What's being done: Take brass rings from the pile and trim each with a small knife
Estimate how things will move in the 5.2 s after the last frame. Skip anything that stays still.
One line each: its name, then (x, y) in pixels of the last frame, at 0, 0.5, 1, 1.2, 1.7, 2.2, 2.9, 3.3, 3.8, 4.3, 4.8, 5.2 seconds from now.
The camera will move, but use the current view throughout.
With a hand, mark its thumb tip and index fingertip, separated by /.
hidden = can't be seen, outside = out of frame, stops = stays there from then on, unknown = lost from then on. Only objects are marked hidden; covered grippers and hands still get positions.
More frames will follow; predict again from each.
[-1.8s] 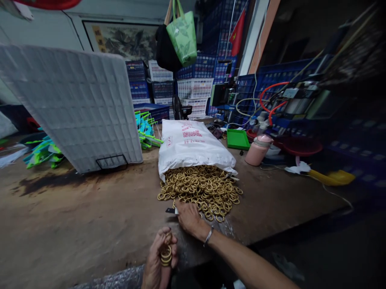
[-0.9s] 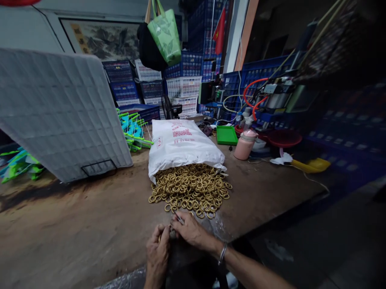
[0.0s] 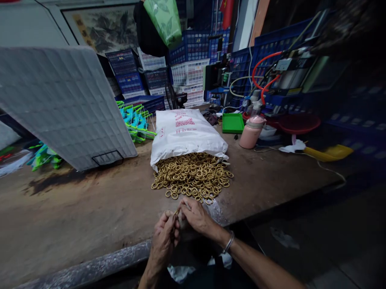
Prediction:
small knife with white-wrapped handle: (186, 206) (182, 213) (173, 203) (170, 202) (179, 199) (182, 201) (180, 206) (178, 211) (176, 214) (165, 196) (163, 195) (167, 198)
bunch of brass rings: hidden hidden (164, 235) (162, 234) (162, 225) hidden hidden hidden hidden (157, 235) (155, 230) (158, 231)
brass ring: hidden hidden hidden hidden (172, 200) (171, 211) (171, 213) (170, 212) (166, 217) hidden hidden hidden
left hand: (175, 214)/(175, 220) (177, 211)/(178, 218) (166, 217)/(169, 224) (164, 217)/(167, 220) (164, 210)/(164, 206) (167, 210)/(169, 212) (172, 212)/(174, 222) (169, 211)/(171, 217) (169, 214)/(170, 221) (157, 218)/(163, 222) (154, 216)/(158, 216) (159, 212)/(162, 212)
right hand: (182, 208)/(180, 213) (189, 218)/(181, 215) (180, 206)/(176, 199) (177, 201)/(174, 198) (176, 202)/(176, 204) (174, 209)/(177, 211) (174, 210)/(175, 214) (180, 214)/(177, 215) (183, 218)/(178, 213) (172, 200)/(168, 194) (168, 196)/(168, 193) (169, 201)/(169, 200)

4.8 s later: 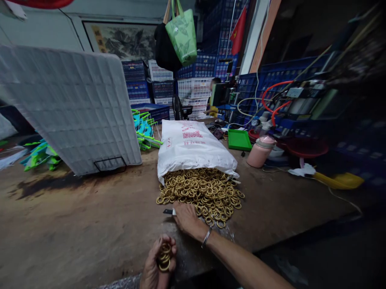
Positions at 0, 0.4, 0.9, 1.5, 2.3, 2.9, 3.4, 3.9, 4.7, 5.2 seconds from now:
small knife with white-wrapped handle: (171, 212) (175, 216) (185, 225) (186, 224) (186, 223) (181, 234) (184, 228) (187, 180) (188, 206) (186, 222)
bunch of brass rings: (165, 258) (168, 260) hidden hidden hidden hidden hidden (168, 263) (175, 244) hidden
brass ring: hidden (175, 221) (178, 232) (178, 234) (177, 233) (175, 238) (179, 244) hidden hidden hidden
brass ring: hidden hidden hidden hidden hidden hidden hidden hidden (179, 214) (179, 229)
left hand: (164, 239)/(168, 239) (170, 235)/(171, 235) (179, 234)/(180, 241) (179, 235)/(180, 238) (175, 235)/(176, 241) (176, 237)/(177, 242) (179, 246)/(178, 255) (172, 236)/(172, 243) (177, 225)/(174, 220) (182, 233)/(181, 234)
right hand: (176, 213)/(176, 210) (177, 220)/(177, 219) (179, 226)/(182, 232) (180, 228)/(183, 233) (181, 226)/(180, 233) (188, 242)/(180, 238) (193, 233)/(186, 231) (190, 183)/(189, 180) (180, 209)/(181, 212) (181, 224)/(183, 230)

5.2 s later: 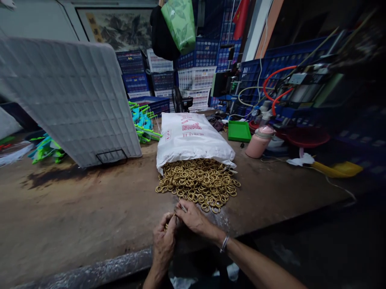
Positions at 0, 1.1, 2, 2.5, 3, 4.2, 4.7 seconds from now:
small knife with white-wrapped handle: (182, 207) (178, 217) (177, 197) (189, 197) (183, 227) (201, 228) (199, 232)
brass ring: hidden hidden hidden (180, 199) (176, 235) (192, 239) (197, 234)
left hand: (178, 216)/(177, 218) (173, 216)/(173, 223) (171, 221)/(173, 219) (172, 221)/(172, 219) (173, 234)/(176, 232) (193, 241)/(191, 247) (200, 232)/(198, 237)
right hand: (177, 209)/(180, 215) (183, 221)/(177, 217) (185, 198)/(181, 196) (186, 198)/(185, 200) (174, 233)/(181, 239) (192, 231)/(193, 237) (207, 241)/(197, 234)

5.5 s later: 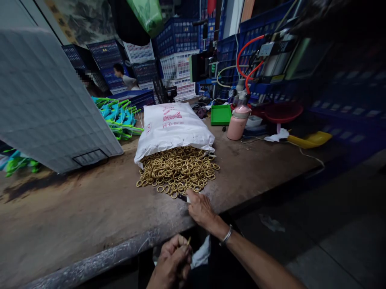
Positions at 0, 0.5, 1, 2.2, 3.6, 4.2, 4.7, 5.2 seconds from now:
small knife with white-wrapped handle: (185, 198) (183, 197) (190, 204) (180, 212) (179, 198) (180, 192) (177, 206) (176, 204)
brass ring: hidden hidden (184, 208) (171, 219) (165, 219) (162, 226) hidden hidden
brass ring: hidden hidden hidden hidden hidden (170, 198) (167, 208) (167, 209)
right hand: (192, 203)/(186, 199) (188, 198)/(185, 194) (188, 207)/(185, 205) (173, 214)/(174, 221) (188, 203)/(182, 197) (186, 196)/(180, 193) (169, 209)/(170, 215) (170, 203)/(171, 214)

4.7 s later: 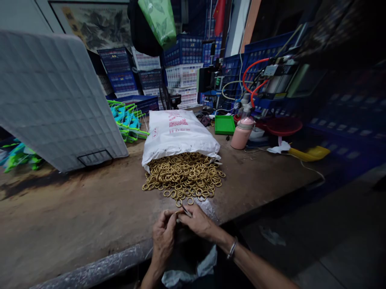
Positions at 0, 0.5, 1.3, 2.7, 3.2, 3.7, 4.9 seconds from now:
small knife with white-wrapped handle: (186, 211) (186, 209) (180, 217) (180, 215) (182, 208) (181, 210) (182, 201)
brass ring: (190, 201) (190, 201) (190, 201) (174, 219) (174, 217) (172, 218) (170, 223)
left hand: (178, 214)/(178, 215) (177, 214)/(177, 223) (176, 215)/(177, 223) (173, 218)/(175, 221) (174, 218)/(174, 221) (172, 216)/(173, 225) (170, 225)/(174, 230)
right hand: (179, 214)/(179, 220) (180, 208)/(181, 220) (188, 224)/(179, 219) (177, 218)/(175, 218) (176, 212)/(177, 220) (176, 211)/(176, 218) (189, 207)/(183, 200)

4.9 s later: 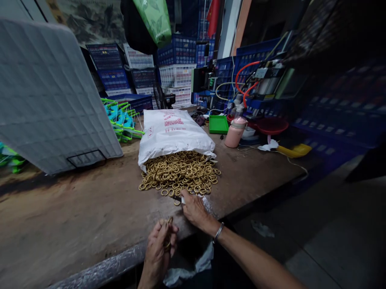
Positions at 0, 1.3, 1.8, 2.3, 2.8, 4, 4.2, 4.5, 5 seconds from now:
small knife with white-wrapped handle: (180, 199) (181, 204) (180, 202) (175, 215) (175, 193) (171, 203) (175, 203) (177, 199) (177, 206)
brass ring: (177, 202) (173, 210) (173, 214) (170, 213) (163, 216) hidden hidden hidden hidden
brass ring: hidden hidden hidden hidden hidden (164, 206) (166, 207) (170, 212) (168, 213)
left hand: (170, 223)/(173, 228) (172, 213)/(174, 215) (172, 215)/(173, 222) (172, 214)/(171, 220) (161, 218)/(163, 223) (169, 207)/(170, 208) (170, 209)/(169, 210) (172, 212)/(173, 215) (168, 213)/(169, 219)
right hand: (187, 205)/(181, 198) (173, 206)/(175, 209) (174, 204)/(175, 212) (183, 220)/(175, 216) (181, 198)/(177, 194) (170, 207)/(167, 209) (170, 204)/(169, 210) (171, 206)/(172, 210) (169, 206)/(172, 213)

